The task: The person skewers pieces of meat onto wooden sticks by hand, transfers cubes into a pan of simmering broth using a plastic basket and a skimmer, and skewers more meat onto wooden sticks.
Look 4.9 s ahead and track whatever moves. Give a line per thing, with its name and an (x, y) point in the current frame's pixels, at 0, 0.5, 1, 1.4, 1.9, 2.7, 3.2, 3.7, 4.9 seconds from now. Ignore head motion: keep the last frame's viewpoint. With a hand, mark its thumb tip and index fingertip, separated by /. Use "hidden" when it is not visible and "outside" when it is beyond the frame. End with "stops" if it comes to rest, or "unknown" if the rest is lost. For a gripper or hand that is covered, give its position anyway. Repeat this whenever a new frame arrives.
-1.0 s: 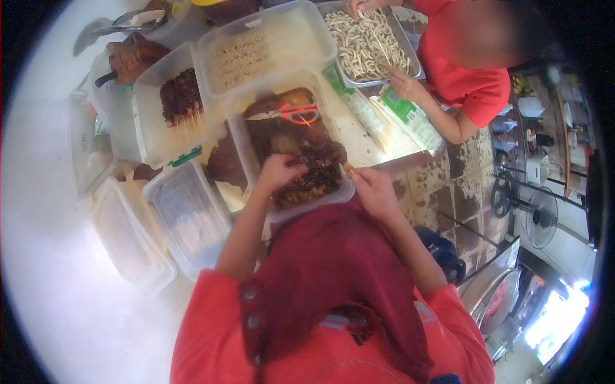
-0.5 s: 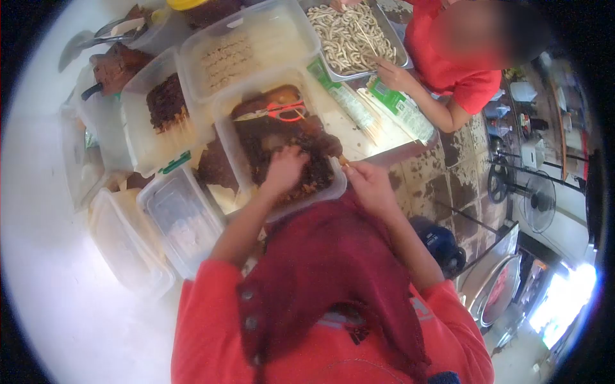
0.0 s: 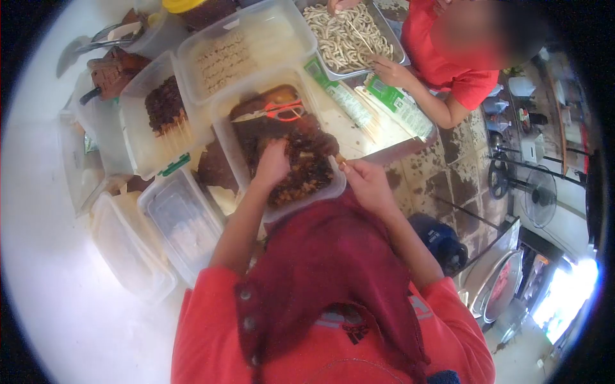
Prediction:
wooden skewer with marinated meat: (329, 146) (327, 147) (327, 147) (327, 146) (325, 149) (317, 159) (316, 157) (318, 159) (304, 152)
small piece of marinated meat: hidden hidden hidden (288, 172) (287, 142) (280, 122) (281, 122) (283, 126) (273, 126)
left hand: (286, 155)/(287, 142) (277, 185)/(279, 178) (292, 190)/(295, 181) (292, 169)/(288, 166) (277, 139)/(279, 129) (266, 112)/(274, 106) (267, 113)/(273, 106) (271, 115)/(277, 110) (267, 111)/(274, 110)
right hand: (346, 167)/(344, 169) (344, 170)/(341, 169) (344, 168)/(342, 168) (344, 168)/(341, 169) (344, 170)/(338, 173) (341, 181)/(337, 177) (340, 180)/(336, 174) (341, 180)/(338, 176) (336, 178)/(333, 173)

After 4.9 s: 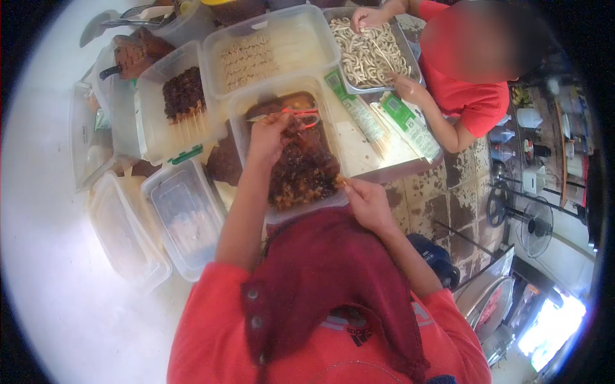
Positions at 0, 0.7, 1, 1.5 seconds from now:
wooden skewer with marinated meat: (319, 158) (317, 161) (316, 161) (330, 151)
small piece of marinated meat: (291, 130) (290, 135) (291, 136) (321, 123)
left hand: (287, 114)/(294, 115) (285, 119)/(291, 119) (286, 120)/(294, 119) (297, 161)/(291, 158)

